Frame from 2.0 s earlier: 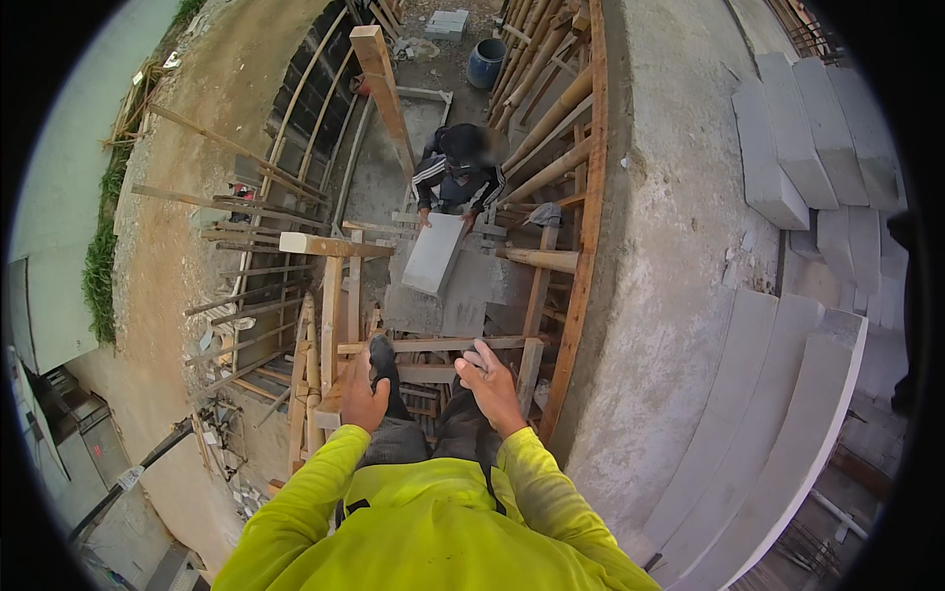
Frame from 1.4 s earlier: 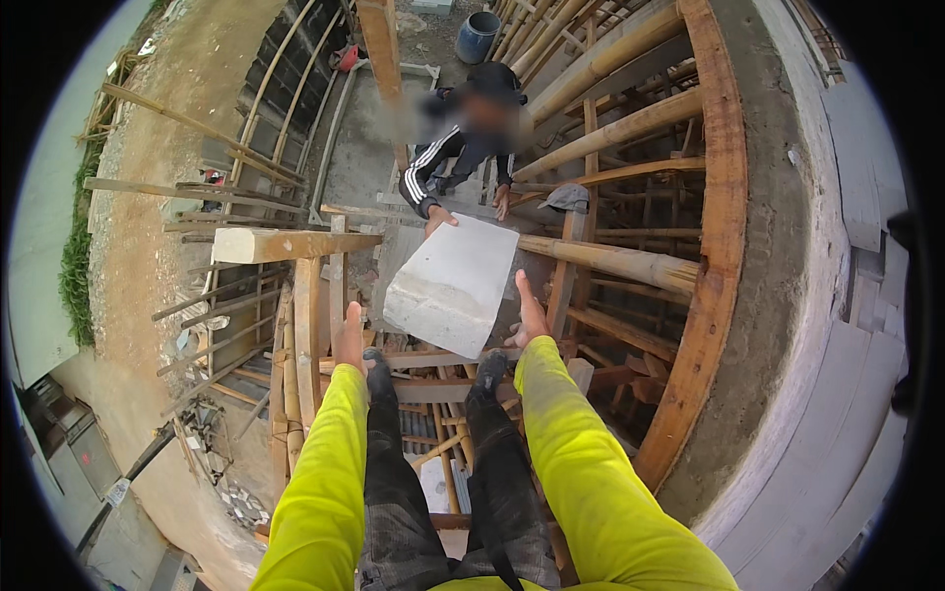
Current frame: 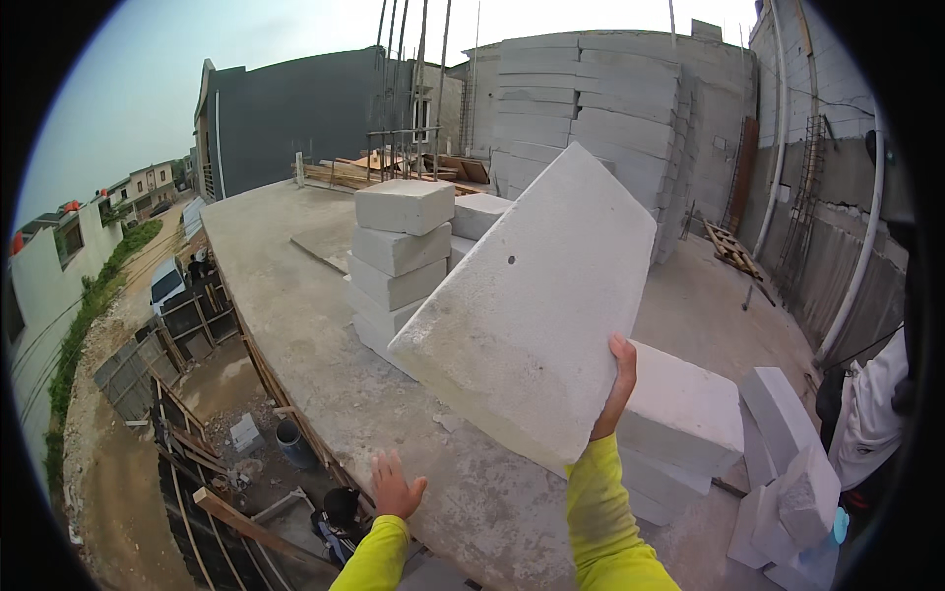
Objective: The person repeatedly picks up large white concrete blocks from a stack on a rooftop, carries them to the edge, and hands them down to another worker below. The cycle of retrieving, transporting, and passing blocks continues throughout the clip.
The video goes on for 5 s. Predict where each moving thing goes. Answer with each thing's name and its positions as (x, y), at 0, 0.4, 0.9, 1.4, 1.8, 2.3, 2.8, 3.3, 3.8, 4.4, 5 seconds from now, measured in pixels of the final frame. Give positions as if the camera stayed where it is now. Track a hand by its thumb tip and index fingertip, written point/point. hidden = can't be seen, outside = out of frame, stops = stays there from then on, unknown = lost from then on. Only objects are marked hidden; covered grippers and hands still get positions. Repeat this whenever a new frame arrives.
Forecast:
medium white concrete block with a stained end: (532, 303) (512, 177) (479, 165) (479, 164) (479, 163) (489, 176) stops
left hand: (419, 483)/(390, 457) (442, 488)/(409, 459) (444, 492)/(410, 461) unknown
right hand: (618, 344)/(590, 331) (573, 184)/(562, 176) (517, 159)/(522, 170) (481, 167)/(515, 172) (461, 163)/(500, 166) (465, 183)/(486, 189) (429, 543)/(418, 514) (453, 567)/(444, 539) (446, 568)/(441, 540) (449, 567)/(444, 543) (453, 564)/(447, 546)

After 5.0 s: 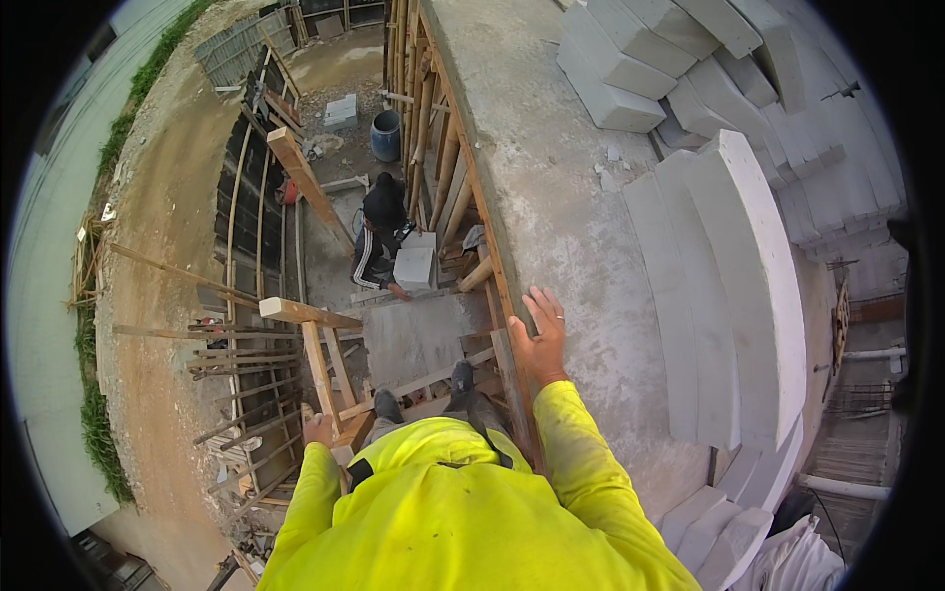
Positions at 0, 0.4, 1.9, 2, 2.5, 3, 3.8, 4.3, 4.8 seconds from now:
small squarish white concrete block: (415, 266) (415, 266) (415, 266) (415, 266) (380, 325) (375, 254) (555, 82) (533, 82) (533, 82)
medium white concrete block with a broken end: hidden hidden (424, 286) (424, 286) (424, 286) (424, 286) (424, 286) (424, 286) (416, 354)
left hand: (325, 417)/(326, 419) (333, 429)/(336, 434) (393, 376)/(373, 377) (391, 374)/(373, 381) (369, 345)/(364, 365) (329, 292)/(334, 277) (543, 81)/(504, 62) (367, 398)/(349, 400) (367, 317)/(369, 332)
right hand: (515, 322)/(525, 299) (516, 320)/(525, 300) (520, 329)/(528, 303) (486, 351)/(503, 311) (409, 337)/(418, 338) (455, 320)/(467, 288) (539, 288)/(566, 262) (458, 343)/(477, 316) (447, 341)/(438, 346)

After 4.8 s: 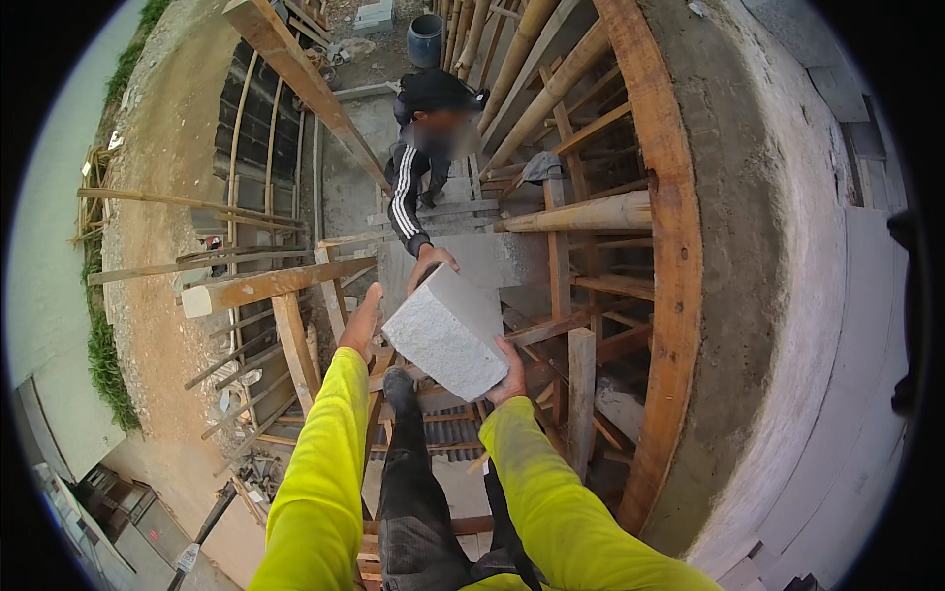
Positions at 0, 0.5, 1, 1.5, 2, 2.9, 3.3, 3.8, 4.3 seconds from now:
medium white concrete block with a broken end: (447, 332) (418, 405) (638, 4) hidden hidden hidden hidden hidden hidden
left hand: (376, 291)/(381, 304) (327, 467)/(360, 451) unknown
right hand: (502, 338)/(485, 336) (472, 481)/(476, 443) unknown

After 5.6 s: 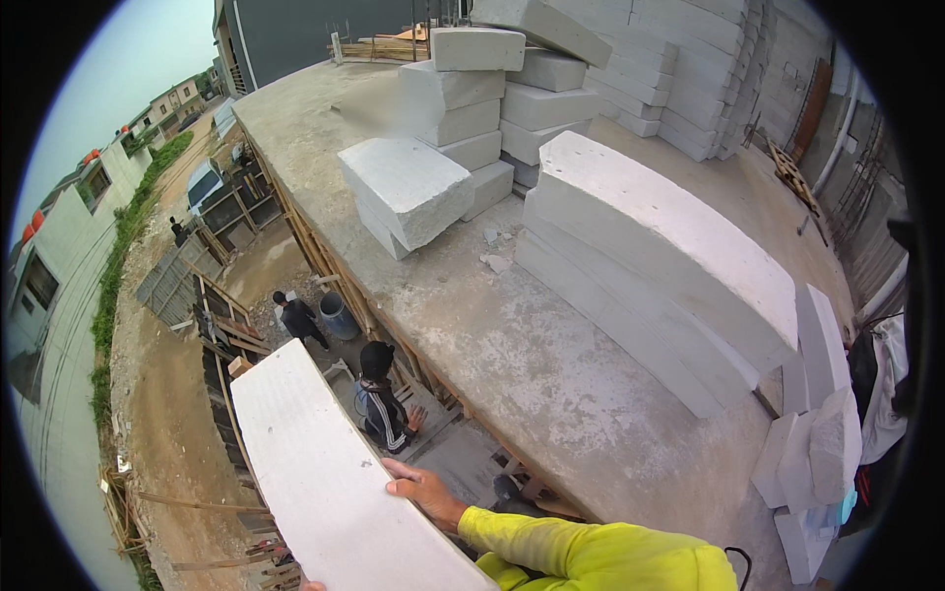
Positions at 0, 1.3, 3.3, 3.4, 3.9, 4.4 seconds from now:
long white concrete block: (340, 488) (726, 274) (689, 236) (676, 226) (584, 258) (642, 278)
left hand: (327, 523)/(344, 513) (779, 306)/(699, 275) (702, 194)/(706, 181) (710, 196)/(710, 181) (682, 215)/(688, 207) (719, 262)/(717, 239)
right hand: (390, 483)/(387, 462) (824, 257)/(802, 269) (650, 554)/(694, 533) (663, 561)/(696, 538) (825, 484)/(843, 463) (848, 436)/(836, 429)

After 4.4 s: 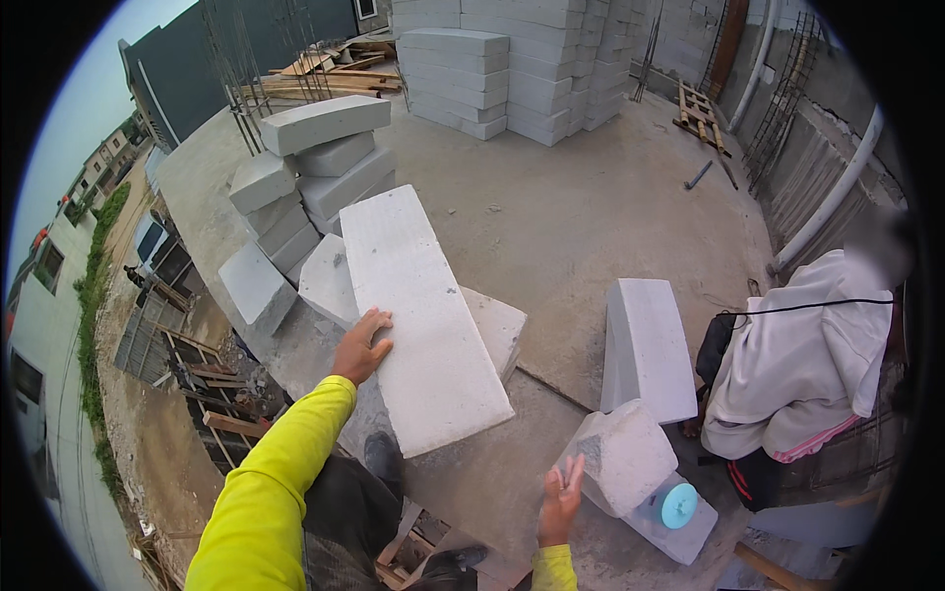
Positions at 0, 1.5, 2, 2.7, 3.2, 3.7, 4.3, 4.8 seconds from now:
long white concrete block: (421, 318) (547, 364) (612, 128) (533, 9) (490, 13) (467, 23) (448, 31) (448, 29)
left hand: (386, 343)/(386, 325) (274, 309)/(261, 336) (411, 119)/(379, 157) (425, 15)/(404, 31) (408, 17)/(392, 28) (414, 25)/(405, 33) (412, 28)/(405, 33) (408, 47)/(393, 54)
right hand: (550, 477)/(581, 456) (812, 350)/(776, 386) (840, 159)/(816, 200) (678, 18)/(665, 40) (576, 10)/(569, 23) (537, 15)/(531, 27) (513, 27)/(507, 41) (513, 29)/(517, 48)

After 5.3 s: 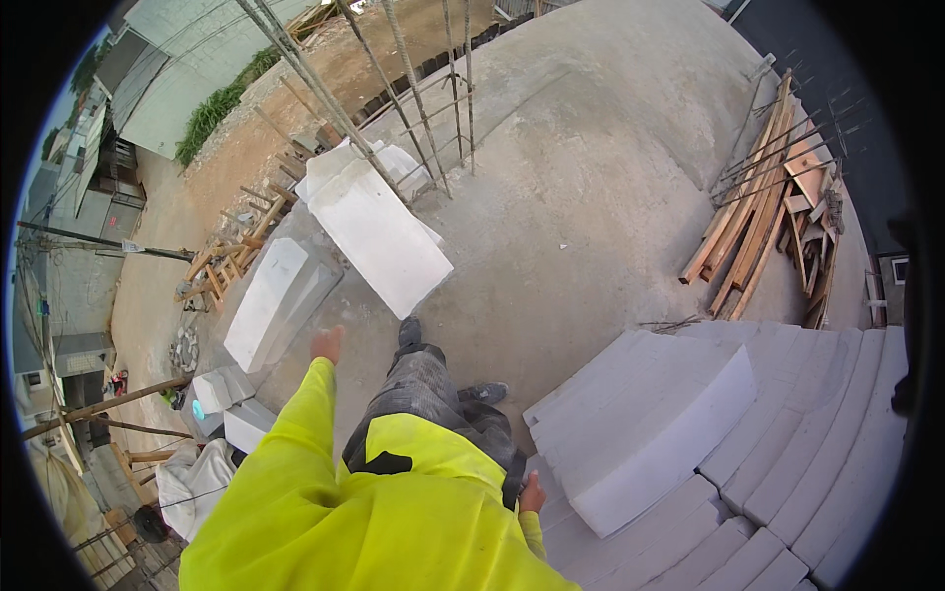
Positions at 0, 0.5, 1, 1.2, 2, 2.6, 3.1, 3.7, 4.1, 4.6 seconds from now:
medium white concrete block with a stained end: (381, 236) (381, 236) (387, 256) (436, 302) (517, 246) (491, 230) (491, 230) (491, 230) hidden hidden
left hand: (346, 334)/(333, 337) (307, 202)/(300, 198) (306, 237)/(313, 249) (358, 328)/(364, 330) (485, 251)/(471, 258) (465, 333)/(462, 325) (288, 394)/(293, 397) (244, 404)/(249, 412) (242, 376)/(259, 376) (231, 373)/(243, 385)
right hand: (534, 471)/(528, 473) (468, 302)/(468, 313) (475, 290)/(465, 300) (534, 302)/(528, 317) (584, 239)/(587, 252) (527, 307)/(535, 304) (474, 394)/(478, 395) (330, 270)/(347, 265) (312, 233)/(330, 236) (305, 258)/(327, 267)

